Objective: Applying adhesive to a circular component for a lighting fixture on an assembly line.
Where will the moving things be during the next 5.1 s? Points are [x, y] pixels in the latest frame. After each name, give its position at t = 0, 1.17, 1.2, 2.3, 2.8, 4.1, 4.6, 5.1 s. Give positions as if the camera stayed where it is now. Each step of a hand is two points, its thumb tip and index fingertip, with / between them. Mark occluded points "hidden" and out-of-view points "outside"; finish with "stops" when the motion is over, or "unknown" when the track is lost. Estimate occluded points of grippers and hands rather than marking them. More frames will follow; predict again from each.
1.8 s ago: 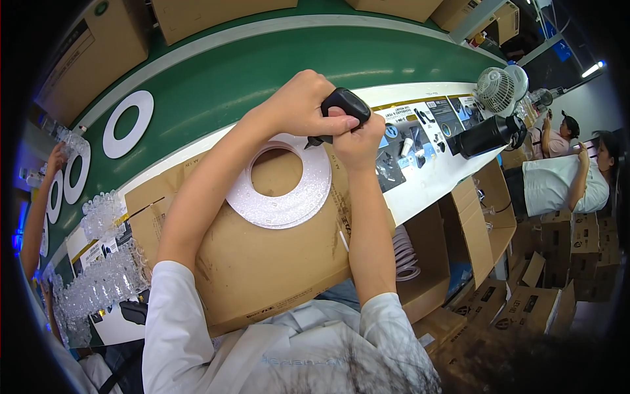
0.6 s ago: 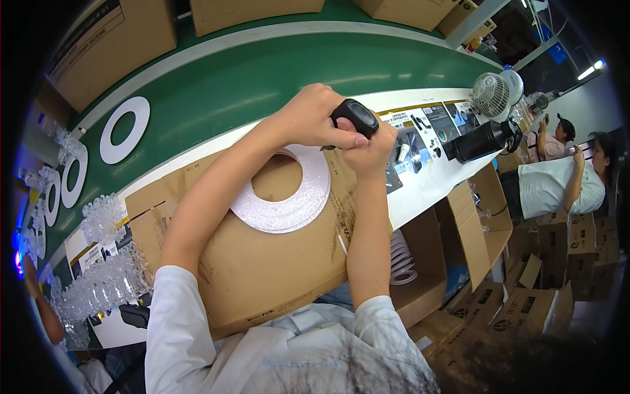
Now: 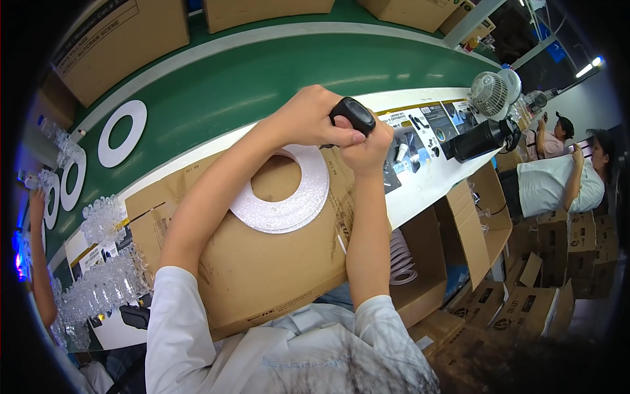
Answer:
black glue bottle: [348, 119] [353, 123] [352, 123] [362, 119] [334, 129] [334, 128] [336, 132] [331, 137]
white glittery ring: [277, 178] [277, 178] [277, 178] [231, 89] [196, 90] stops
left hand: [358, 140]/[343, 125] [356, 141]/[341, 129] [355, 141]/[340, 129] [208, 88]/[197, 82] [329, 144]/[305, 125] [337, 137]/[323, 128] [340, 146]/[322, 137] [339, 146]/[324, 140]
right hand: [336, 115]/[344, 113] [340, 120]/[345, 115] [340, 120]/[345, 115] [376, 105]/[364, 109] [327, 122]/[326, 117] [325, 122]/[325, 115] [325, 129]/[324, 123] [322, 133]/[320, 127]

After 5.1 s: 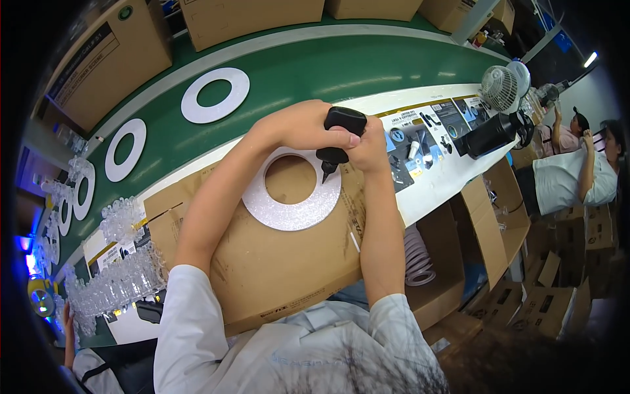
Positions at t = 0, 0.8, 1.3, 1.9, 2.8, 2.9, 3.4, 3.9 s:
black glue bottle: [341, 135] [349, 134] [359, 135] [350, 136] [350, 133] [352, 134] [359, 128] [354, 130]
left hand: [349, 143]/[335, 139] [359, 146]/[332, 141] [369, 152]/[330, 143] [359, 145]/[338, 142] [360, 141]/[349, 138] [362, 143]/[350, 139] [362, 142]/[343, 135] [365, 141]/[340, 136]
right hand: [332, 131]/[330, 126] [340, 131]/[341, 128] [347, 133]/[351, 130] [340, 136]/[340, 127] [342, 132]/[340, 128] [344, 132]/[343, 127] stops

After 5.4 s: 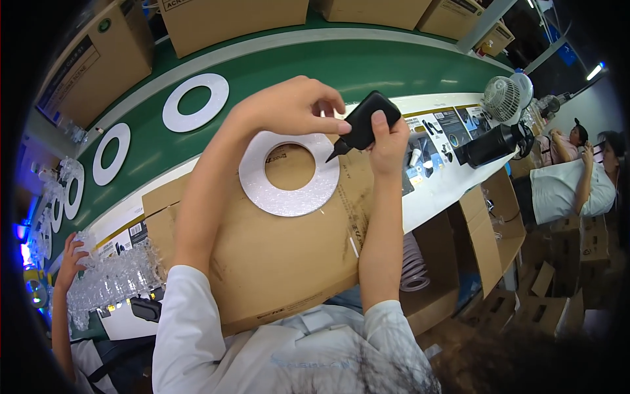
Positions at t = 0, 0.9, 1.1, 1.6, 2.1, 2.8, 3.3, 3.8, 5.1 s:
black glue bottle: [366, 122] [366, 117] [362, 129] [353, 133] [353, 131] [352, 132] [353, 132] [358, 136] [346, 133]
left hand: [340, 131]/[331, 113] [352, 122]/[364, 106] [365, 129]/[357, 112] [358, 161]/[349, 131] [349, 165]/[332, 141] [352, 160]/[333, 141] [352, 161]/[337, 142] [359, 160]/[359, 143] [359, 143]/[334, 129]
right hand: [379, 110]/[370, 109] [348, 123]/[353, 110] [344, 134]/[346, 117] [335, 145]/[340, 127] [336, 138]/[338, 127] [333, 140]/[336, 131] [336, 139]/[341, 129] [342, 146]/[347, 133] [330, 143]/[333, 125]

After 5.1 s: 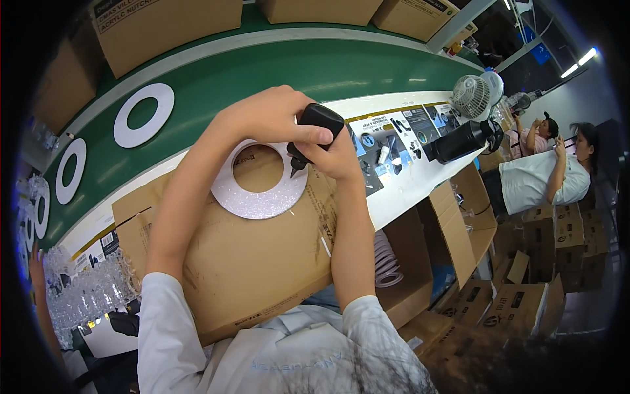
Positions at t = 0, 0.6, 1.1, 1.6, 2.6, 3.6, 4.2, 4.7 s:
black glue bottle: [314, 132] [310, 136] [309, 135] [309, 131] [314, 151] [298, 154] [282, 157] [280, 157]
left hand: [327, 142]/[302, 128] [320, 149]/[290, 136] [319, 145]/[292, 136] [317, 143]/[295, 132] [337, 124]/[322, 125] [334, 125]/[311, 129] [308, 126]/[293, 131] [308, 125]/[294, 128]
right hand: [298, 143]/[301, 124] [291, 160]/[290, 138] [290, 158]/[289, 136] [291, 154]/[291, 131] [295, 161]/[304, 125] [279, 161]/[278, 133] [267, 167]/[265, 136] [269, 165]/[268, 138]

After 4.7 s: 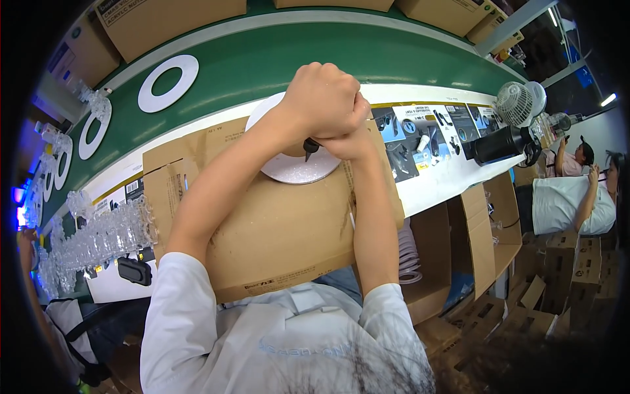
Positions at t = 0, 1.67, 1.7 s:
black glue bottle: [320, 126] [306, 142] [306, 141]
left hand: [352, 98]/[337, 99] [337, 104]/[323, 107] [337, 105]/[323, 107]
right hand: [308, 132]/[311, 105] [295, 147]/[296, 129] [296, 147]/[296, 129]

